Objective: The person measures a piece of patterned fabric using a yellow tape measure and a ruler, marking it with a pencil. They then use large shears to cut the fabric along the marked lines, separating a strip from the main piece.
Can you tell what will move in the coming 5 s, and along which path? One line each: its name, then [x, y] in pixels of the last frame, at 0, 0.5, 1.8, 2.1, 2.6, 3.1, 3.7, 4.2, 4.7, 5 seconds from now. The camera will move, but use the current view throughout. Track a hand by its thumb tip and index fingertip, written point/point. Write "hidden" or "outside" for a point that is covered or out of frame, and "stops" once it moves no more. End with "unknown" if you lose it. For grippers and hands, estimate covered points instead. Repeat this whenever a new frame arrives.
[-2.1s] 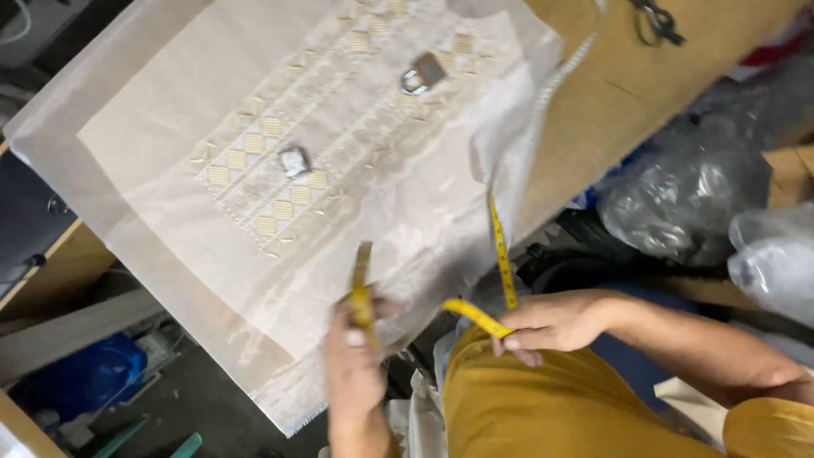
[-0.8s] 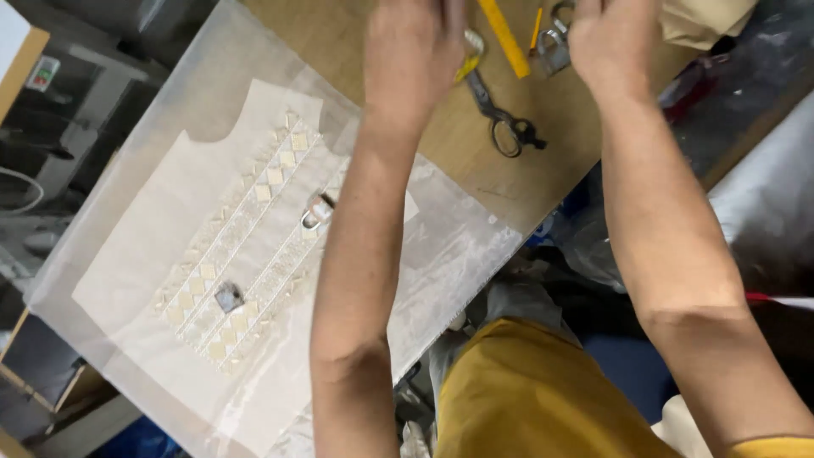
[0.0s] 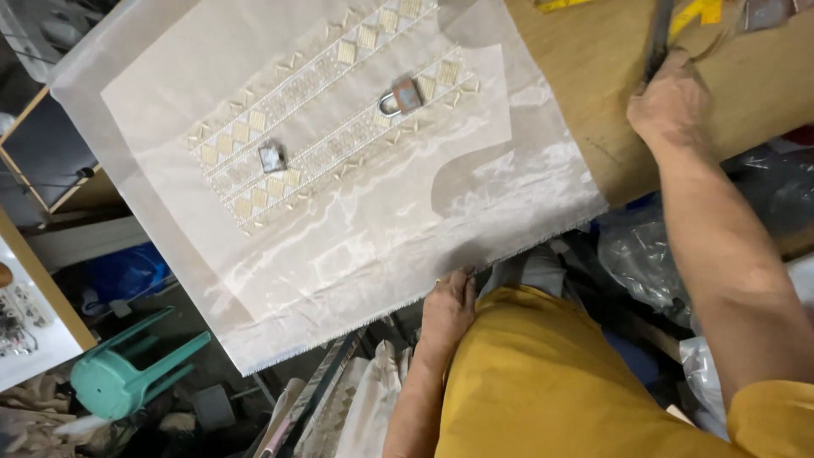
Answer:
large metal shears: [658, 45] [564, 241] [301, 406] [304, 412] [296, 406] [301, 409] [295, 408] [284, 402] [282, 395] [279, 390]
left hand: [471, 281]/[472, 270] [416, 349]/[421, 332] [322, 443]/[320, 441] [322, 452]/[318, 456] [312, 445]/[311, 445] [316, 447]/[314, 450] [309, 446]/[309, 447] [298, 441]/[302, 432] [288, 440]/[298, 421] [290, 430]/[296, 421]
right hand: [641, 87]/[670, 66] [558, 260]/[558, 243] [278, 327]/[248, 288] [283, 316]/[254, 268] [293, 312]/[259, 265] [288, 314]/[257, 264] [268, 305]/[242, 256] [273, 301]/[249, 250] [283, 298]/[256, 249] [280, 298]/[255, 248]

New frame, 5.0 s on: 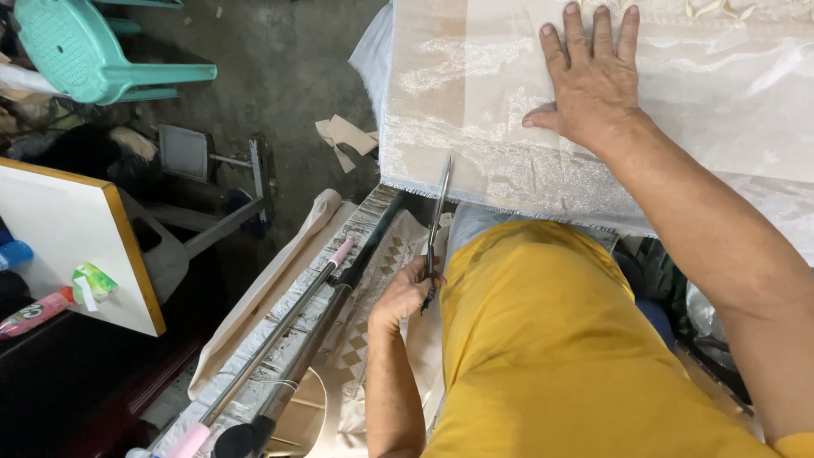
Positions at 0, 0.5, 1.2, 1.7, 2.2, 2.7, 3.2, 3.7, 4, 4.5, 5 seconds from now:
large metal shears: [435, 228] [438, 208] [445, 181] [454, 178] [451, 164] [451, 136] [450, 91] [452, 62] [452, 34] outside outside
left hand: [440, 281]/[443, 272] [437, 268]/[447, 256] [451, 233]/[460, 223] [465, 239]/[468, 231] [462, 224]/[463, 218] [469, 193]/[472, 191] [461, 154]/[465, 155] [459, 131]/[467, 133] [462, 108]/[469, 105] [464, 76]/[468, 72] [465, 45]/[468, 43]
right hand: [520, 123]/[546, 25] [518, 124]/[544, 28] [520, 126]/[545, 29] [482, 179]/[484, 147] [447, 195]/[428, 173] [446, 194]/[444, 184] [445, 192]/[444, 184] [444, 189]/[423, 174] stops

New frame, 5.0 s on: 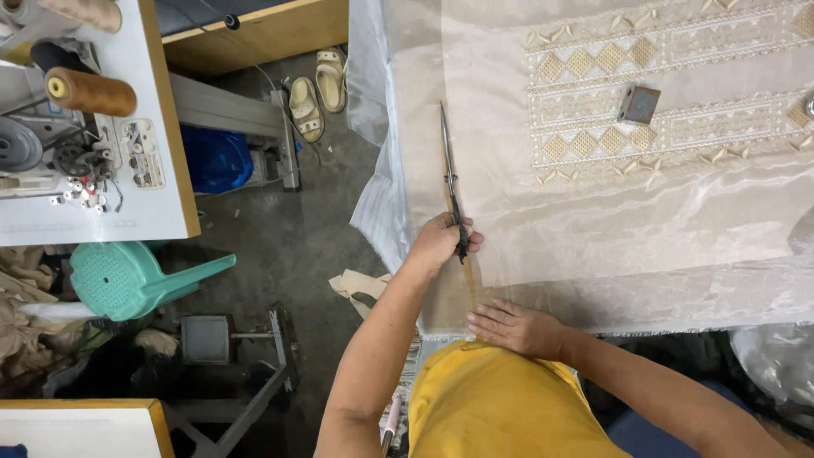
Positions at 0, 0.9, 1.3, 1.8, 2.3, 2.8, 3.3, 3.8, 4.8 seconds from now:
large metal shears: [450, 179] [443, 128] [439, 109] [436, 81] [434, 51] [436, 30] [437, 19] outside [585, 208]
left hand: [471, 228]/[471, 224] [456, 179]/[460, 176] [451, 161]/[456, 159] [445, 133]/[451, 133] [443, 102]/[450, 105] [445, 81]/[453, 83] [451, 70]/[455, 73] [453, 51]/[464, 51] [563, 227]/[564, 233]
right hand: [486, 343]/[469, 329] [495, 338]/[469, 326] [495, 339]/[469, 324] [496, 327]/[469, 322] [501, 322]/[469, 321] [498, 324]/[469, 320] [496, 327]/[469, 320] [500, 323]/[469, 322] [498, 342]/[485, 336]

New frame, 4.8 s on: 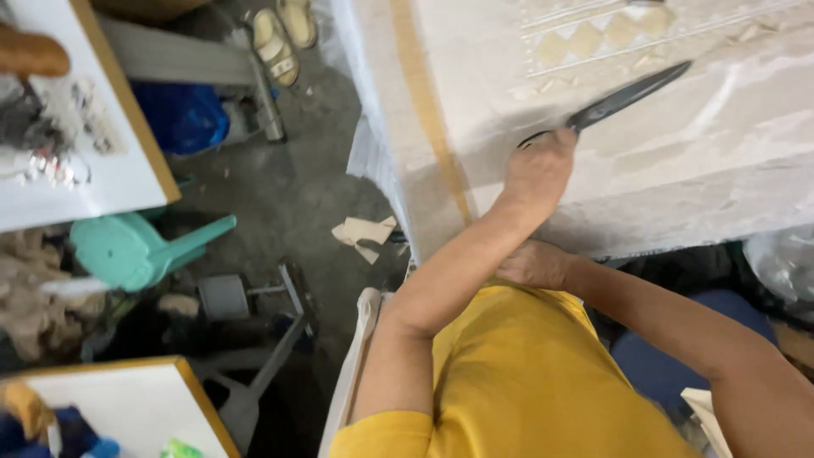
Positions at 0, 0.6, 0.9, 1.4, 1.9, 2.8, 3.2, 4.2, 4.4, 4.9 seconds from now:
large metal shears: [585, 117] [563, 128] [601, 95] [593, 87] stops
sheer white fabric strip: [394, 108] [394, 108] [394, 108] [394, 108] [403, 123] [274, 49] outside outside outside outside
left hand: [560, 143]/[561, 150] [527, 162]/[529, 166] [557, 134]/[561, 138] [397, 227]/[390, 207] [411, 257]/[409, 229] outside outside unknown
right hand: [498, 273]/[485, 268] [500, 267]/[496, 258] [500, 257]/[496, 251] [486, 270]/[463, 261] [471, 278]/[453, 259] [454, 214]/[461, 193] [456, 216]/[459, 186] [394, 171]/[407, 176] [389, 157]/[400, 167] [352, 68]/[362, 83]

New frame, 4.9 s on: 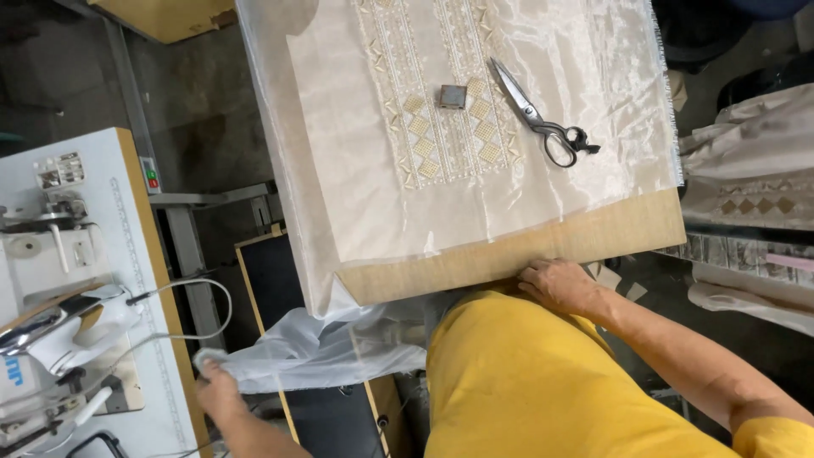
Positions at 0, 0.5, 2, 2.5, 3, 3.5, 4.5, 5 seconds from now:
large metal shears: [532, 116] [532, 116] [520, 152] [399, 253] [370, 325] [344, 333] [336, 294] [332, 274]
sheer white fabric strip: [318, 350] [346, 332] [330, 317] stops
left hand: [204, 361]/[205, 378] [267, 330]/[253, 335] [423, 280]/[420, 268] [414, 292]/[424, 286] [395, 363]/[392, 360] [357, 373]/[356, 373] [348, 333]/[354, 329] [346, 314]/[352, 311]
right hand: [520, 287]/[526, 281] [503, 287]/[511, 283] [523, 174]/[527, 155] [415, 265]/[403, 263] [392, 238]/[381, 203] [386, 240]/[382, 195] [393, 242]/[381, 196] [394, 243]/[384, 199]

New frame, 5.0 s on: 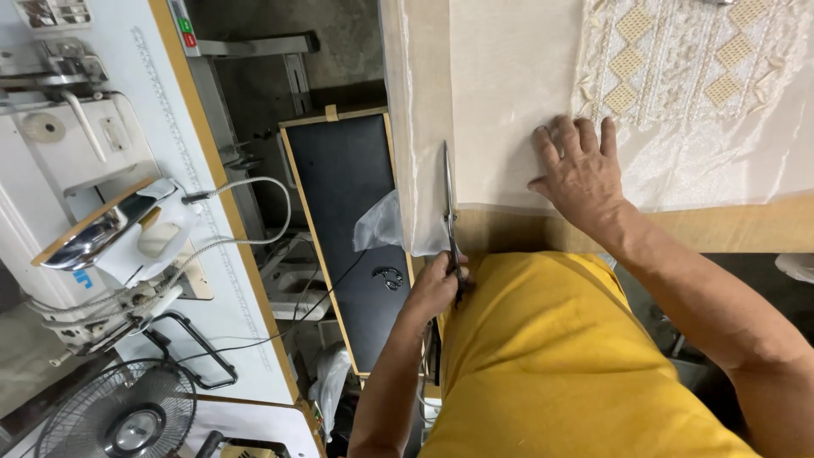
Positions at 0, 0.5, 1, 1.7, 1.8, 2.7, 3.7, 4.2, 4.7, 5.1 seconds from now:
large metal shears: [450, 218] [446, 183] [444, 147] [443, 114] [443, 115] [439, 65] outside outside outside outside
left hand: [467, 271]/[466, 262] [463, 237]/[463, 230] [459, 204]/[461, 199] [464, 176]/[465, 174] [463, 173]/[465, 174] [458, 132]/[461, 131] [444, 27]/[455, 32] outside outside outside
right hand: [534, 191]/[540, 131] [534, 193]/[540, 132] [534, 192]/[538, 132] [482, 228]/[481, 208] [454, 236]/[449, 211] [435, 231]/[419, 195] [432, 227]/[416, 190] stops

